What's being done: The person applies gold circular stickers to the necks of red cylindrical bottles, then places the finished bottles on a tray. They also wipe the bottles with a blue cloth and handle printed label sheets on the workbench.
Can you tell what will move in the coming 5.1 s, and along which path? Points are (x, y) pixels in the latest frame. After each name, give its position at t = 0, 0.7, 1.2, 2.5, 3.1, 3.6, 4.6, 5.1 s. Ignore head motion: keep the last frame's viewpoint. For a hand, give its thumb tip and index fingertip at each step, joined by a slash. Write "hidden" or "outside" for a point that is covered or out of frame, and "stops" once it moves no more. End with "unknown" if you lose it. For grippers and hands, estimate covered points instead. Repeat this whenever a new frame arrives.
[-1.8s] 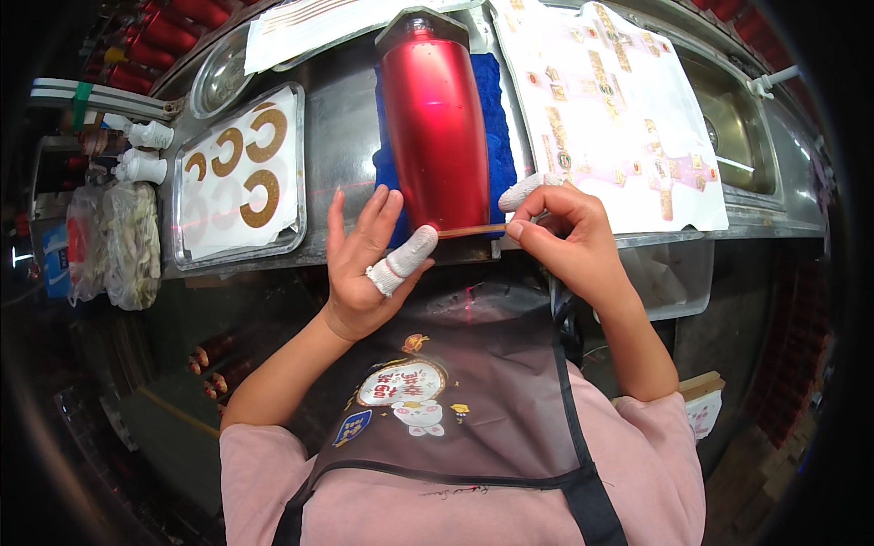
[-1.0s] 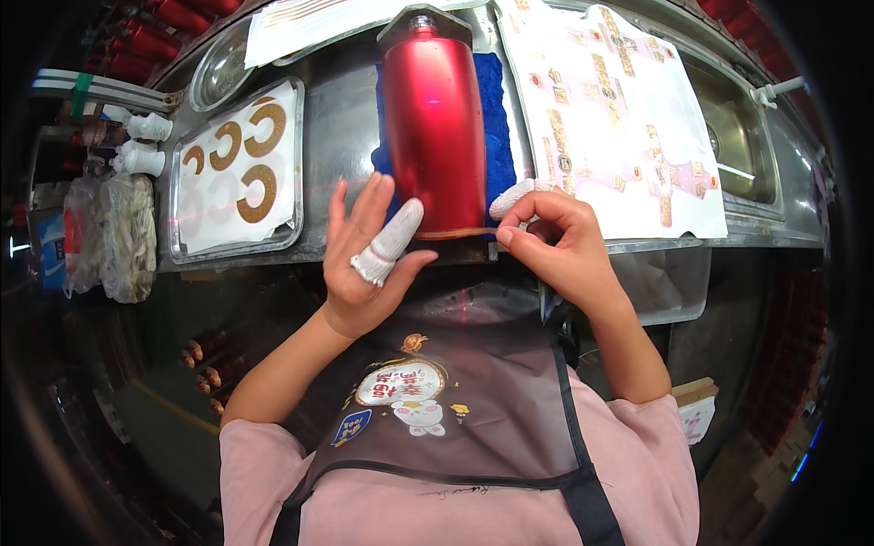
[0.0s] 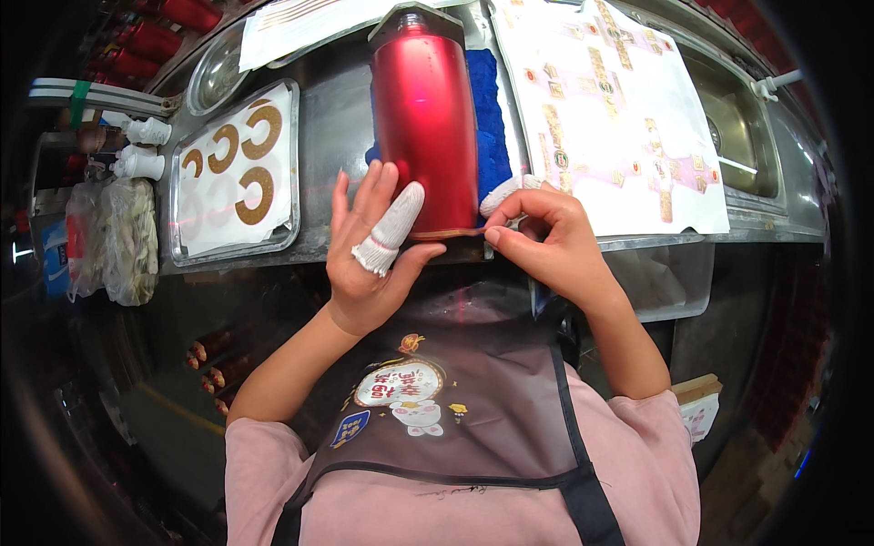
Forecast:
thin gold strip decal: (449, 233) (465, 230) (455, 231) (449, 231) (460, 231) (469, 228) (463, 228) (443, 234)
left hand: (431, 247)/(419, 196) (415, 252)/(440, 231) (443, 236)/(442, 183) (437, 240)/(430, 185) (412, 255)/(427, 230) (446, 236)/(456, 193) (415, 250)/(444, 228) (427, 240)/(414, 185)

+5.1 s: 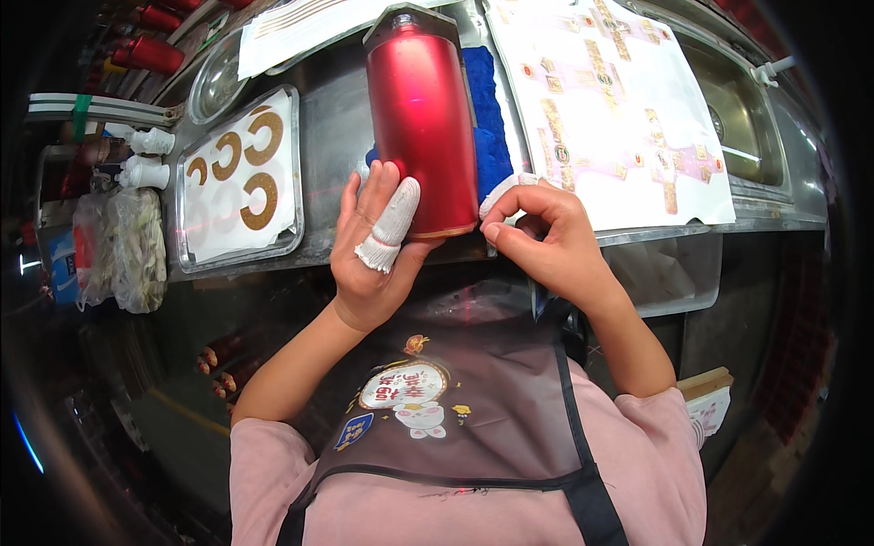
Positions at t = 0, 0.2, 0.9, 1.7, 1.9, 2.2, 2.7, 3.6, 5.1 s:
dark blue squeegee: (538, 300) (528, 296) (520, 305) (477, 302) (484, 303) (482, 305) (486, 300) (523, 298) hidden
left hand: (431, 239)/(415, 185) (417, 265)/(408, 223) (442, 226)/(434, 171) (422, 261)/(426, 226) (424, 261)/(431, 227) (411, 273)/(408, 234) (411, 264)/(420, 228) (450, 242)/(476, 214) (413, 227)/(370, 169)
right hand: (492, 229)/(497, 228) (479, 227)/(493, 212) (495, 227)/(485, 204) (449, 229)/(476, 193) (465, 227)/(477, 197) (460, 224)/(473, 196) (469, 222)/(475, 194) (520, 225)/(512, 201) (432, 269)/(421, 256)

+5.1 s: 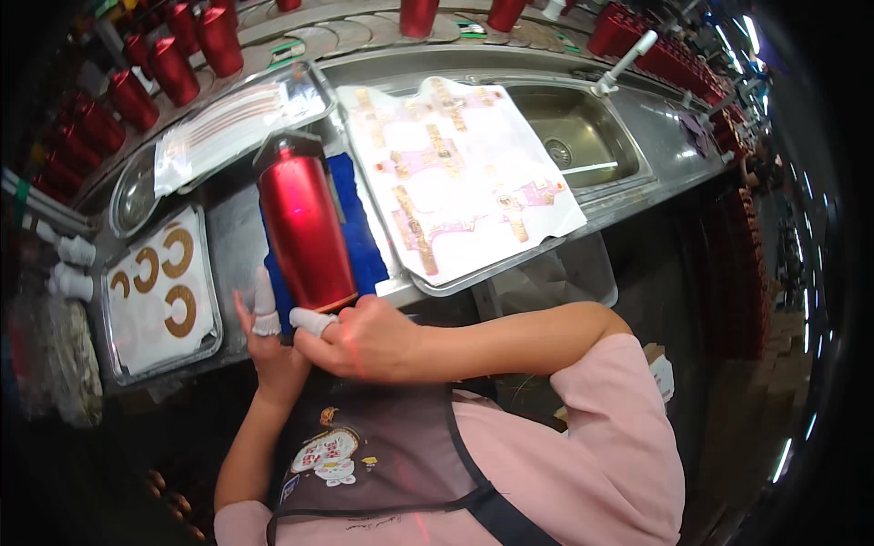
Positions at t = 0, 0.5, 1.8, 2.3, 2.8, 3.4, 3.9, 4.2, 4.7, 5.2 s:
thin gold strip decal: (333, 304) (325, 313) (325, 319) (328, 313) (315, 307) stops
gold printed label decal: (451, 106) (451, 106) (550, 146) (558, 111) (387, 130) (304, 230) (310, 236) (312, 241) stops
dark blue squeegee: hidden (509, 169) (578, 180) (577, 127) (545, 129) (381, 176) (401, 274) (405, 270) hidden hidden
left hand: (307, 316)/(264, 271) (342, 309)/(278, 239) (344, 319)/(276, 249) (344, 311)/(296, 247) (271, 249)/(231, 178) (289, 280)/(270, 237) (304, 281)/(266, 232) (290, 280)/(243, 227) (296, 271)/(262, 221) (293, 272)/(265, 222)
right hand: (327, 345)/(315, 335) (497, 125)/(498, 116) (565, 162)/(574, 165) (564, 84)/(570, 86) (443, 85)/(455, 72) (305, 164)/(314, 161) (344, 281)/(340, 173) (343, 250)/(329, 170) (319, 229)/(298, 179) (356, 271)/(340, 172)

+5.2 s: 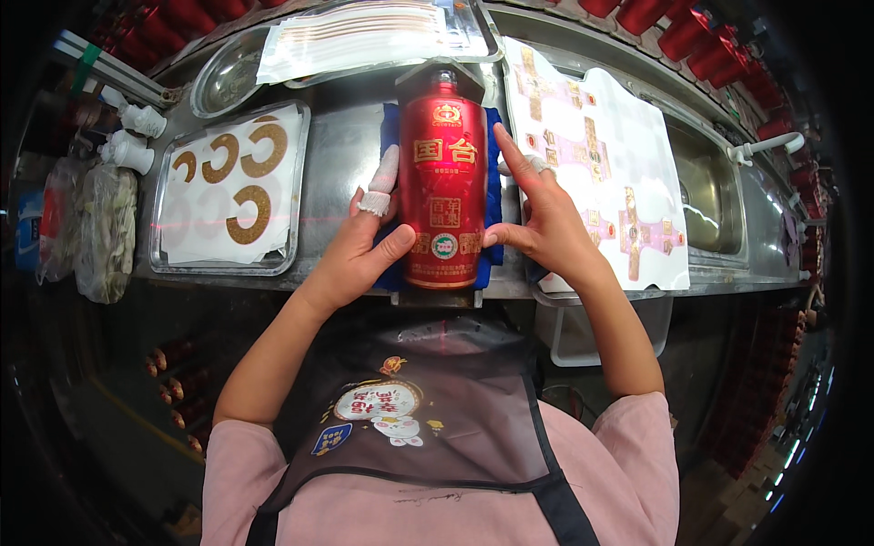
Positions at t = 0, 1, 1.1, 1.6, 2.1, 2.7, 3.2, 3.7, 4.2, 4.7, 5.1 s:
left hand: (415, 226)/(392, 153) (434, 262)/(415, 166) (437, 262)/(425, 168) (444, 257)/(442, 169) (442, 248)/(429, 153) (420, 255)/(390, 146) unknown
right hand: (478, 246)/(500, 135) (455, 243)/(454, 147) (452, 242)/(451, 150) (448, 239)/(456, 149) (449, 223)/(452, 131) (476, 250)/(485, 143) (461, 261)/(461, 165) (460, 256)/(459, 159) unknown

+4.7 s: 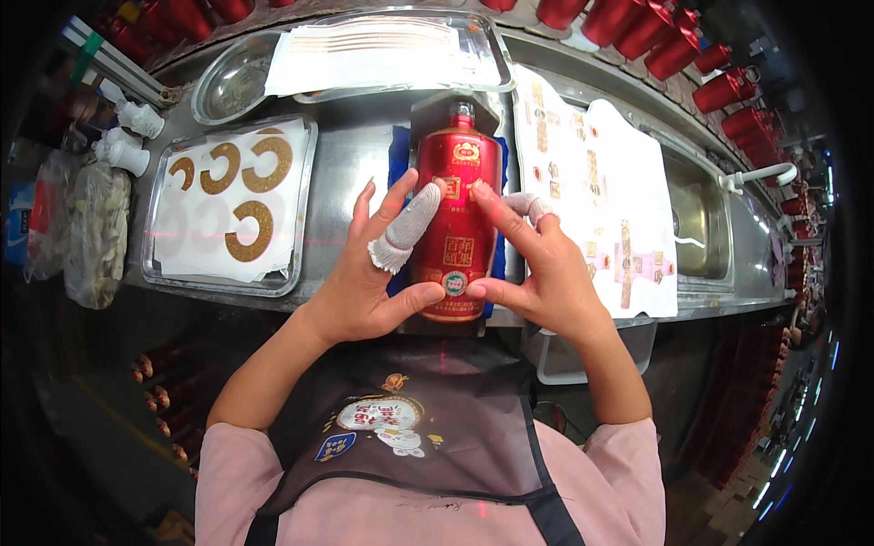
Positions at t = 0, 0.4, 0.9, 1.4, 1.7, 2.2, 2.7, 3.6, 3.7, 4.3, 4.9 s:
gold printed label decal: (459, 238) (459, 237) (461, 237) (462, 233) (463, 231) (465, 235) (466, 232) (455, 229) (455, 229) (452, 223) (436, 229)
dark blue squeegee: hidden hidden hidden (580, 212) (549, 249) (507, 131) (483, 261) (416, 333) (419, 309) (480, 239) (521, 284)
right hand: (468, 293)/(476, 194) (461, 287)/(468, 192) (465, 291)/(480, 184) (596, 192)/(576, 177) (536, 263)/(564, 211) (490, 138)/(484, 94) (478, 244)/(489, 208) (435, 351)/(415, 344) (443, 346)/(428, 333) (479, 250)/(487, 225) (502, 275)/(514, 269)

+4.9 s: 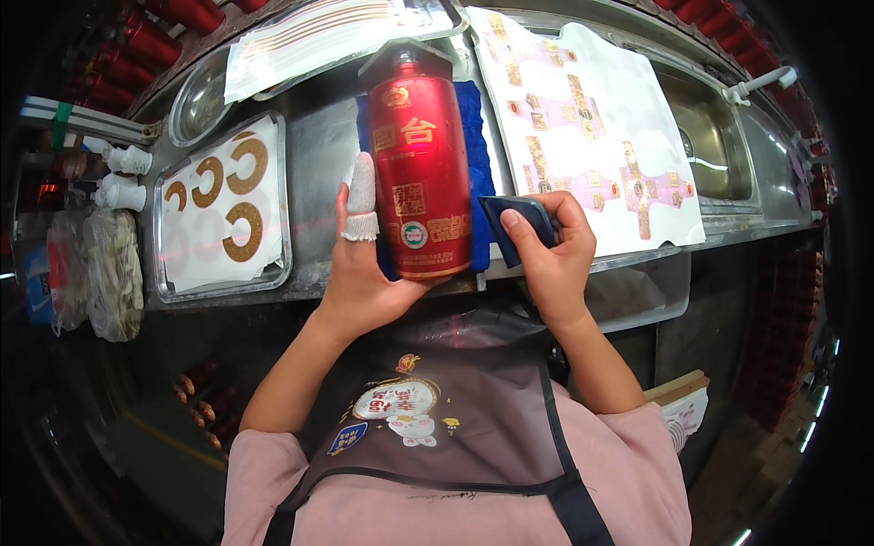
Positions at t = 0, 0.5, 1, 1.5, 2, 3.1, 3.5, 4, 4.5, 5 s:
red bottle: (419, 171) (419, 168) (418, 172) (408, 174) (410, 175) (402, 178) (408, 173) (413, 171) stops
thin gold strip decal: (433, 274) (429, 274) (434, 276) (417, 279) (428, 275) (414, 273) (420, 274) (430, 276) (434, 270) (424, 276)
gold printed label decal: (407, 186) (387, 191) (434, 181) (446, 180) (443, 173) (438, 183) (438, 179) (426, 177) (410, 183) (394, 186)
dark blue squeegee: (516, 227) (485, 237) (504, 219) (484, 244) (499, 238) (448, 255) (466, 266) (452, 202) (474, 86) (449, 307)
left hand: (443, 266)/(374, 156) (443, 273)/(415, 175) (434, 266)/(379, 170) (453, 281)/(389, 185) (457, 281)/(424, 212) (420, 294)/(334, 223) (459, 282)/(393, 184) (463, 277)/(432, 200) (448, 269)/(390, 168) (435, 271)/(358, 172)
right hand: (492, 221)/(506, 212) (486, 225)/(504, 215) (496, 209)/(512, 202) (460, 245)/(475, 225) (481, 242)/(496, 226) (453, 262)/(418, 242) (477, 261)/(476, 243) (432, 187)/(437, 168) (454, 128)/(458, 109) (477, 259)/(476, 253)

